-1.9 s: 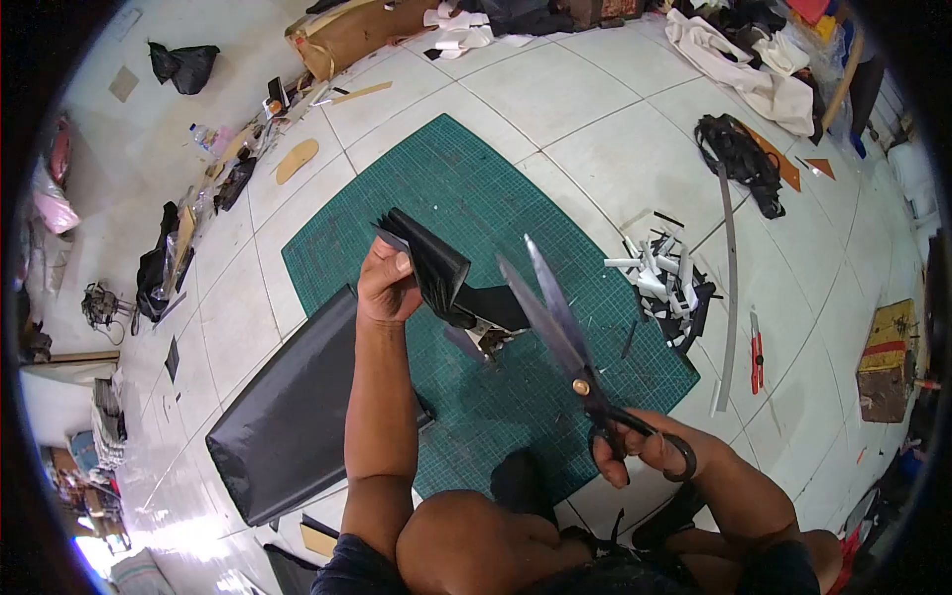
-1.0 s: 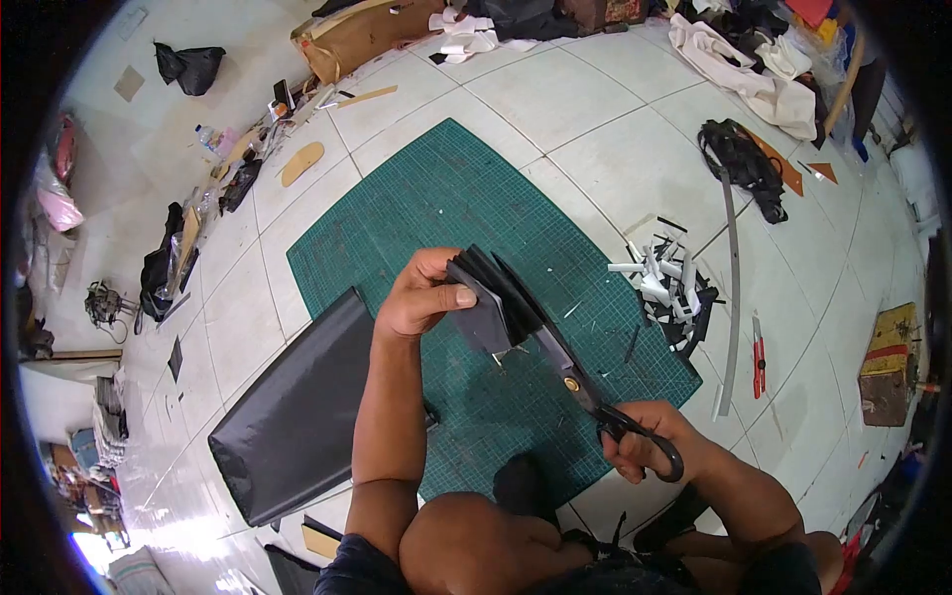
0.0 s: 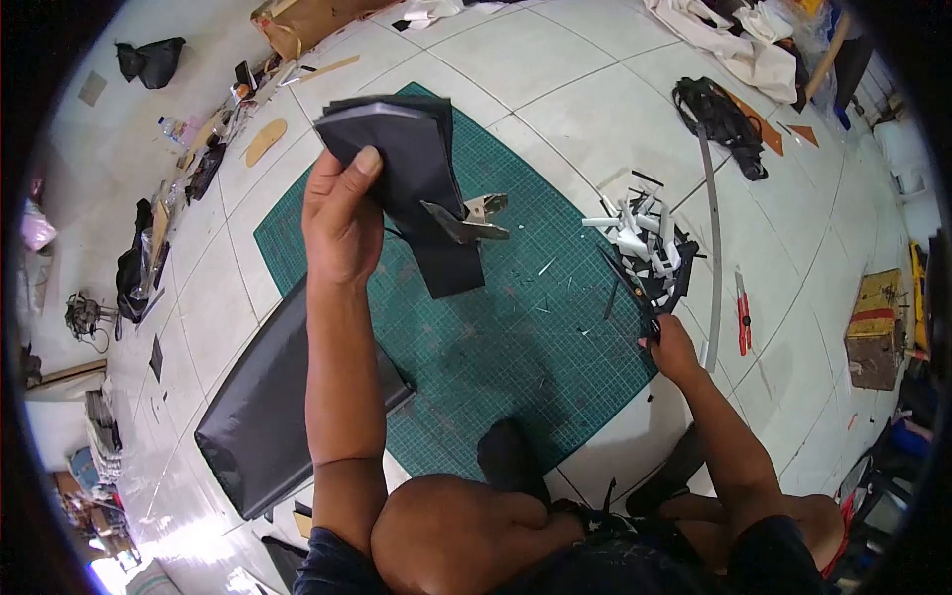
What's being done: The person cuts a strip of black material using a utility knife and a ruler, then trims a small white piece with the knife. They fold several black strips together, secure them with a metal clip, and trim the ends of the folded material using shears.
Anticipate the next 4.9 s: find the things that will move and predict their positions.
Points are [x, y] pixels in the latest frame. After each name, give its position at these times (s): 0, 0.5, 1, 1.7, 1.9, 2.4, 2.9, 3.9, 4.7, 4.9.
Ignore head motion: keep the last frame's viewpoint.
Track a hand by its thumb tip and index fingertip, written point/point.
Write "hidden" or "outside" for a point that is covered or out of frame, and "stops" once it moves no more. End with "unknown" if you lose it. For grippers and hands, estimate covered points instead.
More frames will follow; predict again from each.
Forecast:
large black-handled shears: [638, 296] [639, 301] [639, 301] [639, 301] [639, 301] [639, 301] [638, 300] [567, 308] [559, 303] [557, 297]
bundle of folded black strips with metal clip: [416, 193] [491, 180] [448, 262] [460, 318] [463, 321] [501, 336] [518, 285] [455, 255] [482, 263] [490, 268]
left hand: [364, 156]/[373, 123] [435, 112]/[452, 88] [373, 177]/[386, 170] [355, 280]/[330, 283] [514, 303]/[519, 273] [558, 336]/[558, 331] [526, 252]/[540, 251] [437, 199]/[452, 194] [481, 212]/[492, 211] [491, 219]/[501, 219]
right hand: [640, 341]/[656, 322] [524, 289]/[546, 219] [514, 335]/[517, 328] [513, 337]/[524, 331] [523, 342]/[534, 332] [558, 346]/[574, 306] [646, 332]/[663, 314] [585, 371]/[585, 363] [573, 356]/[572, 359] [570, 351]/[573, 356]

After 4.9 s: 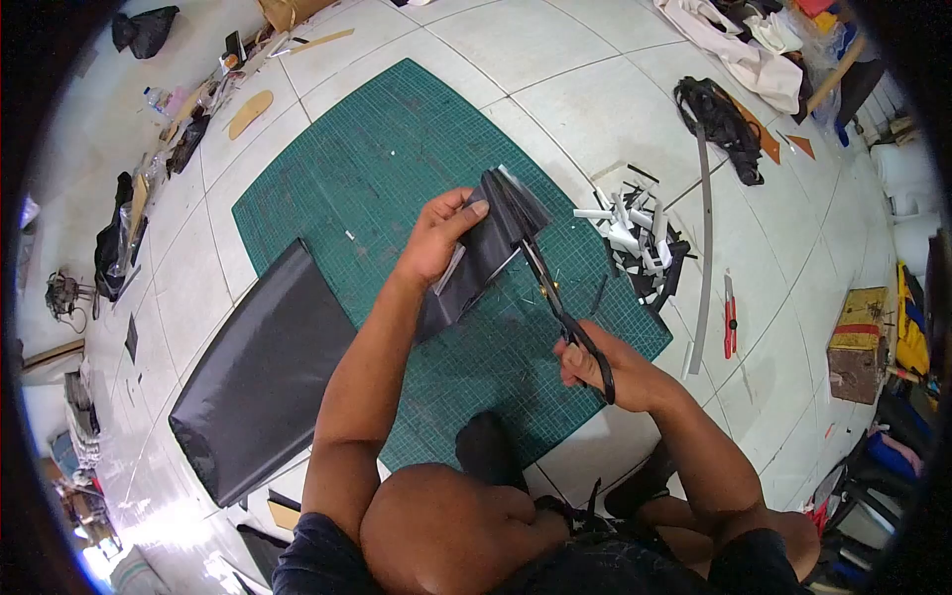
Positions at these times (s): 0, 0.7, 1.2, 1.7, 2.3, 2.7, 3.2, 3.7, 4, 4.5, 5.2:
large black-handled shears: [549, 292] [544, 295] [539, 289] [544, 287] [555, 290] [555, 287] [551, 295] [550, 312] [520, 334] [534, 307] [530, 313]
bundle of folded black strips with metal clip: [479, 256] [482, 260] [479, 258] [483, 260] [489, 263] [491, 263] [495, 268] [446, 246] [442, 247] [471, 267] [472, 269]
left hand: [483, 205]/[493, 205] [492, 210]/[503, 208] [483, 206]/[494, 204] [489, 211]/[499, 210] [495, 220]/[506, 215] [498, 222]/[508, 215] [505, 227]/[515, 223] [425, 196]/[446, 182] [419, 199]/[441, 185] [456, 220]/[472, 210] [465, 236]/[481, 228]
right hand: [563, 351]/[562, 354] [555, 351]/[567, 374] [550, 345]/[559, 365] [563, 345]/[556, 355] [588, 334]/[564, 356] [582, 328]/[575, 360] [568, 344]/[570, 370] [581, 382]/[564, 380] [557, 400]/[538, 399] [577, 353]/[548, 378] [567, 364]/[555, 392]

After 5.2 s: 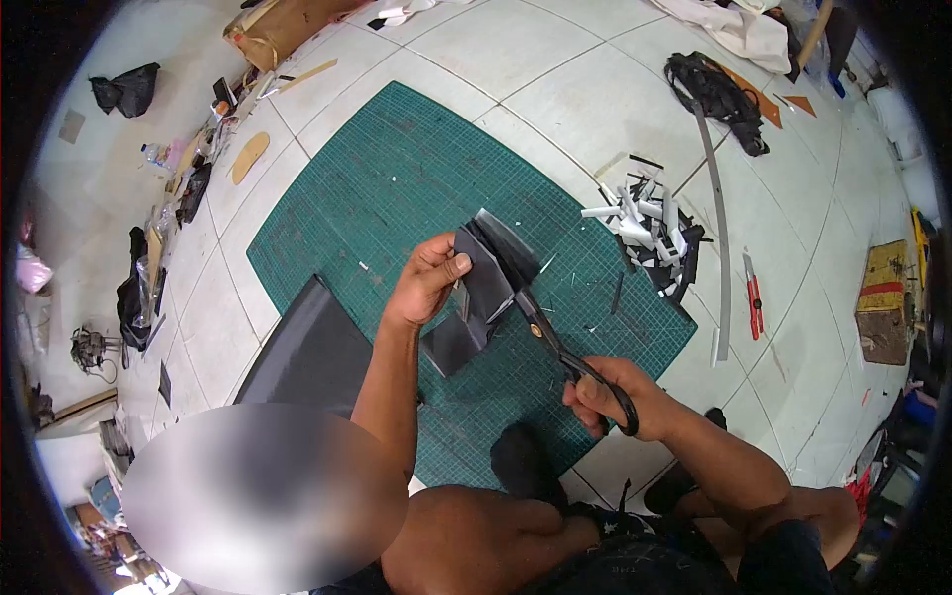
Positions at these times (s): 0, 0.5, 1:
large black-handled shears: [540, 330] [557, 313] [532, 356]
bundle of folded black strips with metal clip: [480, 292] [450, 279] [444, 280]
left hand: [468, 260]/[483, 250] [419, 243]/[436, 217] [411, 249]/[426, 212]
right hand: [579, 380]/[574, 405] [603, 375]/[579, 394] [580, 411]/[569, 424]

